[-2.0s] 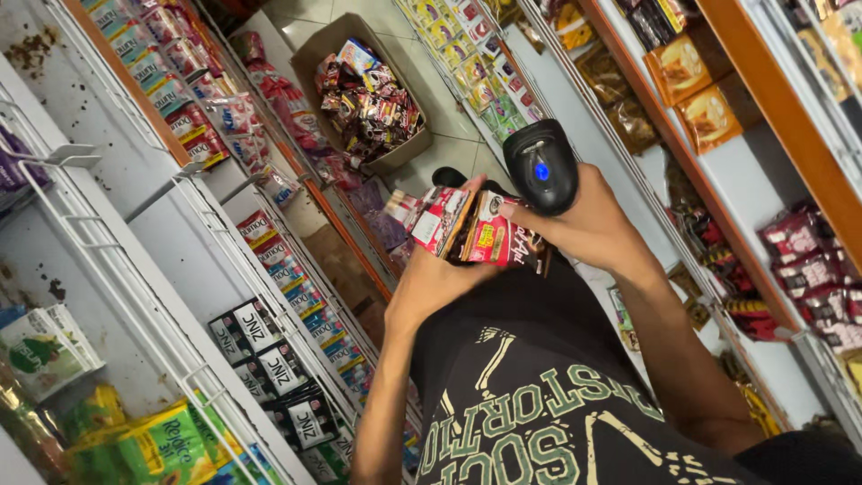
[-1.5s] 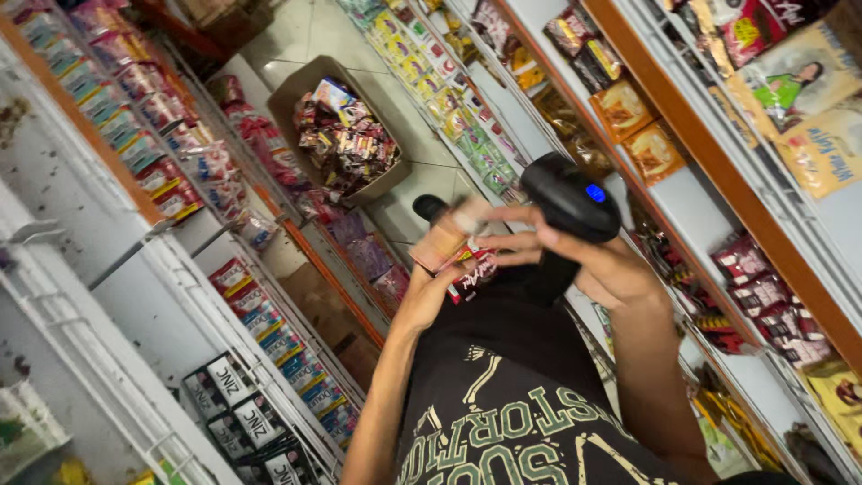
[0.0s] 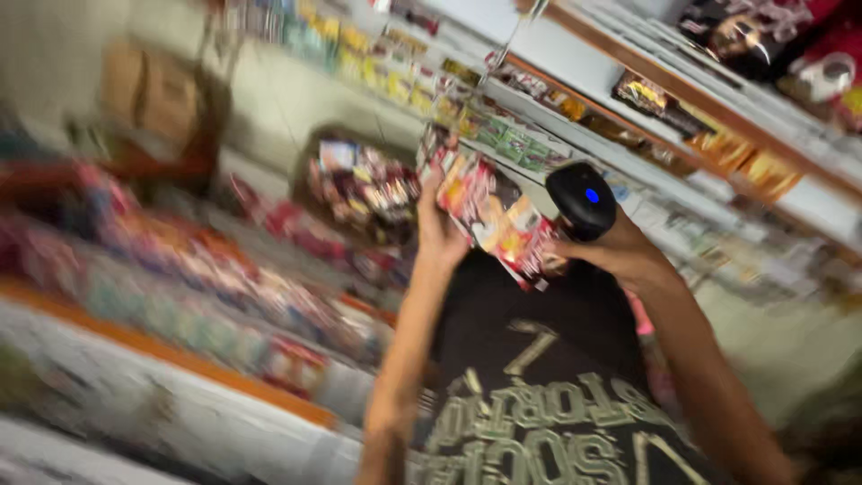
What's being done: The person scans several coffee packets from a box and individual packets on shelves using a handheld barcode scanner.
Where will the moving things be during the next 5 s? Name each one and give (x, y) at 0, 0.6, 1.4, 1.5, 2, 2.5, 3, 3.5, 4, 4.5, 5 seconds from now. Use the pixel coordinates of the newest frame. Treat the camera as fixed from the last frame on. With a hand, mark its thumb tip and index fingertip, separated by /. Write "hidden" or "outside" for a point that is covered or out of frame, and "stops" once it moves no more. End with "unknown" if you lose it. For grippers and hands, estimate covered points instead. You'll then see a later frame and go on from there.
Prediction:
black handheld barcode scanner: (582, 201) (588, 279) (645, 310) (670, 319) (736, 380) (773, 405) (783, 384) (796, 385) (784, 388) (849, 379) outside
red and black Kapal Api coffee sachet strip: (489, 216) (522, 205) (587, 243) (601, 252) (710, 302) (745, 343) (743, 339) (720, 347) (718, 352) (759, 375) (770, 365)
left hand: (436, 173)/(472, 160) (523, 216)/(522, 178) (538, 222)/(561, 190) (547, 213)/(561, 179) (670, 252)/(687, 211) (747, 337)/(747, 292) (761, 357)/(746, 291) (717, 361)/(699, 289) (667, 373)/(667, 297) (752, 366)/(745, 309) (673, 268)/(698, 249)
right hand: (556, 250)/(564, 210) (579, 273)/(553, 260) (664, 296)/(623, 281) (691, 309)/(650, 296) (758, 357)/(728, 350) (802, 381)/(750, 368) (800, 384)/(762, 363) (805, 387)/(778, 367) (810, 377)/(769, 354) (783, 416)/(814, 361) (856, 433)/outside

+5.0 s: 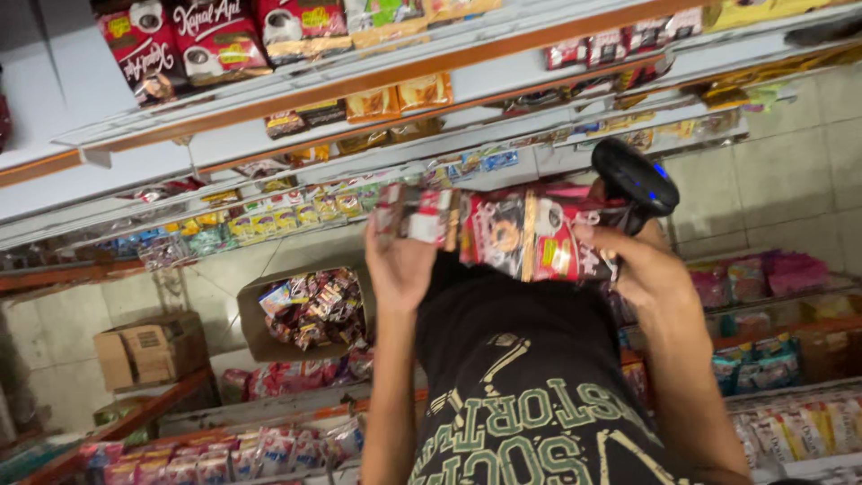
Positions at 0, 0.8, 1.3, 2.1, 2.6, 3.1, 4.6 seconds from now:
black handheld barcode scanner: (634, 179) (579, 192) (572, 211) (666, 207) (636, 199) (614, 199) (382, 245)
red and black Kapal Api coffee sachet strip: (498, 232) (471, 214) (462, 218) (510, 235) (483, 225) (520, 241) (338, 270)
left hand: (369, 220)/(396, 189) (499, 251)/(476, 212) (453, 237)/(463, 210) (381, 218)/(432, 199) (483, 248)/(467, 200) (530, 281)/(512, 230) (283, 264)/(332, 238)
right hand: (581, 234)/(594, 192) (536, 237)/(540, 194) (527, 261)/(537, 212) (594, 255)/(628, 224) (575, 250)/(604, 221) (580, 226)/(589, 211) (341, 301)/(362, 264)

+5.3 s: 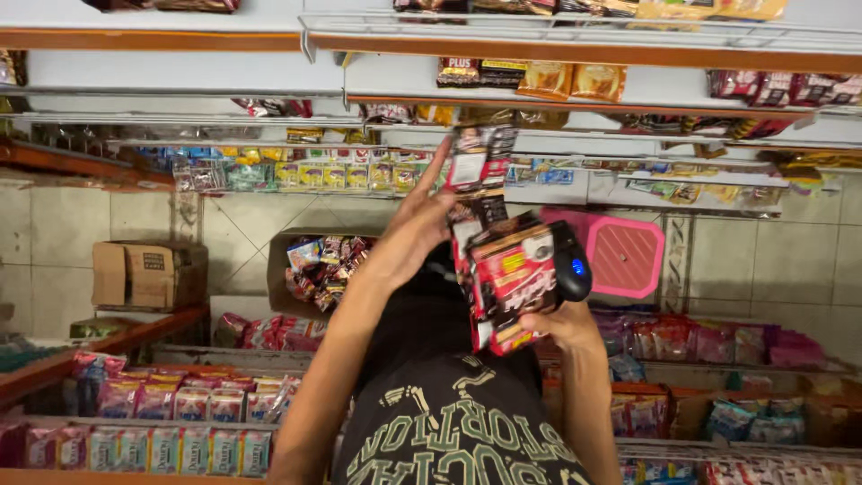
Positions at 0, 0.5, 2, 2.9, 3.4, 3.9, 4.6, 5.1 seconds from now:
black handheld barcode scanner: (570, 261) (519, 255) (493, 237) (492, 224) (501, 197) (501, 209) (541, 218) (553, 205)
red and black Kapal Api coffee sachet strip: (501, 263) (473, 265) (442, 256) (437, 252) (412, 217) (395, 221) (472, 239) (487, 196)
left hand: (441, 196)/(442, 159) (475, 238)/(475, 207) (439, 253)/(444, 237) (428, 298)/(442, 282) (390, 263)/(301, 193) (376, 233)/(367, 198) (436, 281)/(469, 267) (465, 271)/(436, 195)
right hand: (523, 320)/(530, 253) (497, 288)/(507, 259) (449, 298)/(456, 239) (461, 265)/(462, 231) (445, 242)/(456, 197) (467, 240)/(474, 201) (518, 266)/(502, 231) (494, 259)/(525, 190)

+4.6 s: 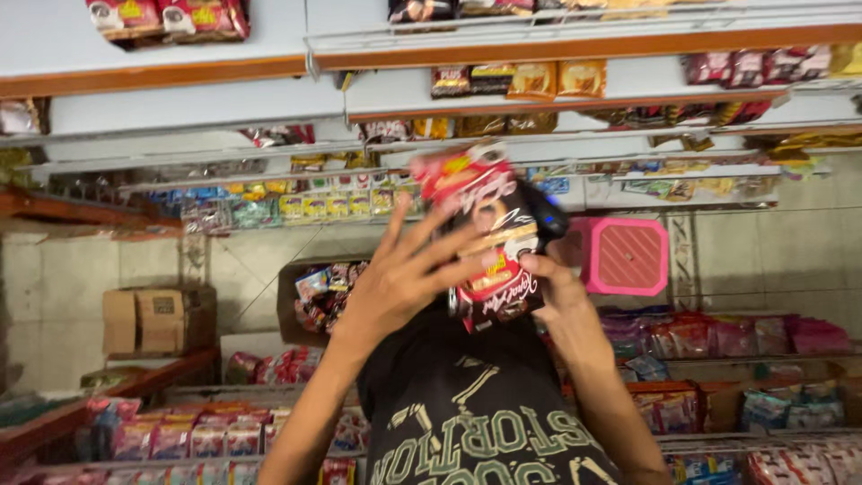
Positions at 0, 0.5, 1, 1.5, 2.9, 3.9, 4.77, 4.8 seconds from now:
black handheld barcode scanner: (544, 213) (553, 196) (603, 180) (561, 206) (544, 112) (454, 100) (421, 103) (420, 100)
red and black Kapal Api coffee sachet strip: (481, 236) (489, 193) (505, 214) (474, 223) (461, 127) (354, 66) (356, 3) outside
left hand: (451, 277)/(483, 250) (478, 263)/(442, 199) (459, 255)/(428, 171) (417, 217)/(403, 196) (406, 107)/(446, 96) outside outside outside
right hand: (527, 260)/(507, 232) (503, 252)/(525, 187) (618, 202)/(563, 172) (534, 250)/(539, 210) (504, 152)/(510, 125) (414, 116)/(430, 111) (425, 110)/(435, 74) (422, 110)/(436, 74)

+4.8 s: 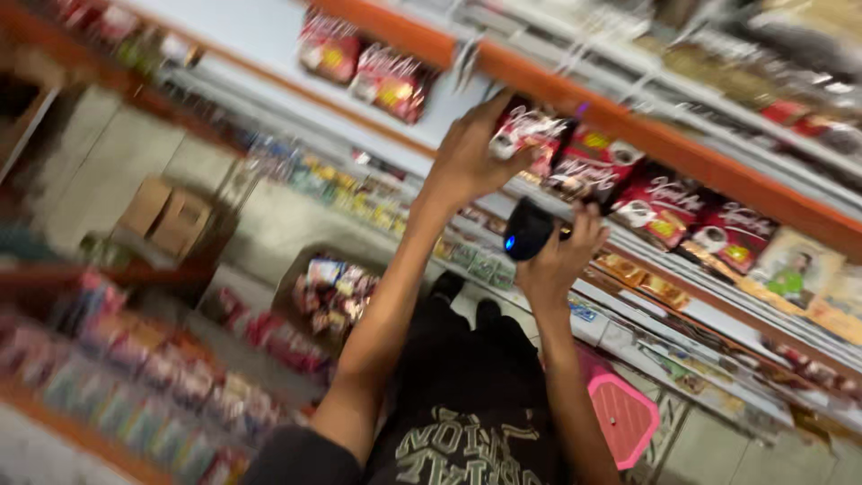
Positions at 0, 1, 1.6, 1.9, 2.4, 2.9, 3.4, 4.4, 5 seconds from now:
black handheld barcode scanner: (528, 230) (493, 361) (449, 344) (448, 368) (419, 329) (448, 329) (486, 318) (589, 386) outside
ABC Plus coffee sachet strip: hidden hidden hidden hidden (401, 324) (397, 339) (409, 326) (540, 428) outside
left hand: (536, 154)/(519, 86) (464, 362)/(469, 345) (405, 350)/(401, 351) (387, 337)/(375, 336) (411, 325)/(406, 327) (400, 333)/(396, 333) (419, 329)/(418, 330) outside/(583, 480) outside
right hand: (524, 238)/(555, 220) (488, 388)/(481, 369) (441, 369)/(446, 374) (437, 385)/(442, 386) (408, 347)/(411, 349) (440, 347)/(443, 347) (473, 336)/(478, 333) (593, 396)/(568, 389) outside

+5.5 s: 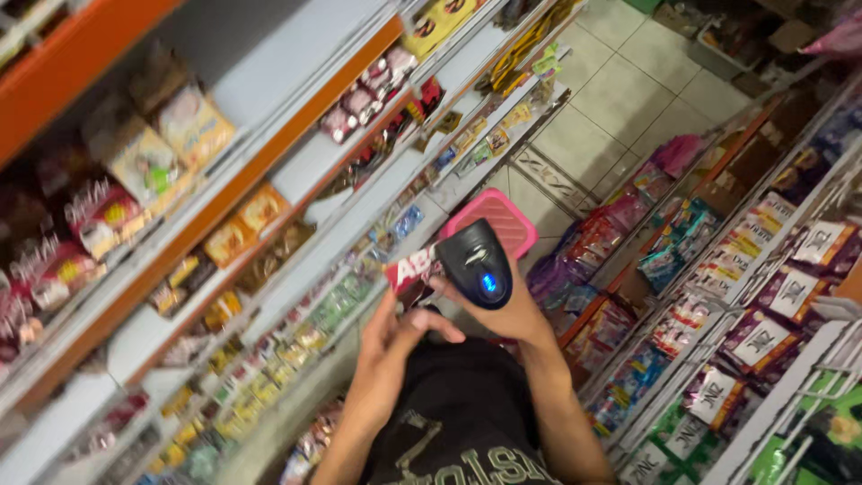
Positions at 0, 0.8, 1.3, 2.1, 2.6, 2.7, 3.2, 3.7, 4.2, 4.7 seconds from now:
black handheld barcode scanner: (475, 264) (414, 288) (434, 304) (430, 406) (411, 409) (414, 407) (387, 420) (400, 415) (472, 429) (542, 423)
ABC Plus coffee sachet strip: (415, 273) (360, 285) (362, 312) (403, 329) (364, 341) (366, 342) (373, 342) (376, 312) (448, 341) (500, 357)
left hand: (422, 314)/(427, 275) (354, 310)/(363, 304) (339, 291)/(355, 296) (379, 375)/(398, 299) (354, 348)/(362, 285) (354, 352)/(358, 284) (373, 363)/(354, 284) (373, 317)/(349, 245) (439, 342)/(435, 252) (479, 351)/(525, 323)
right hand: (440, 289)/(450, 259) (385, 312)/(399, 283) (388, 338)/(400, 294) (382, 405)/(412, 352) (370, 409)/(396, 377) (372, 410)/(397, 383) (351, 418)/(357, 438) (372, 429)/(392, 409) (438, 413)/(477, 395) (492, 391)/(520, 386)

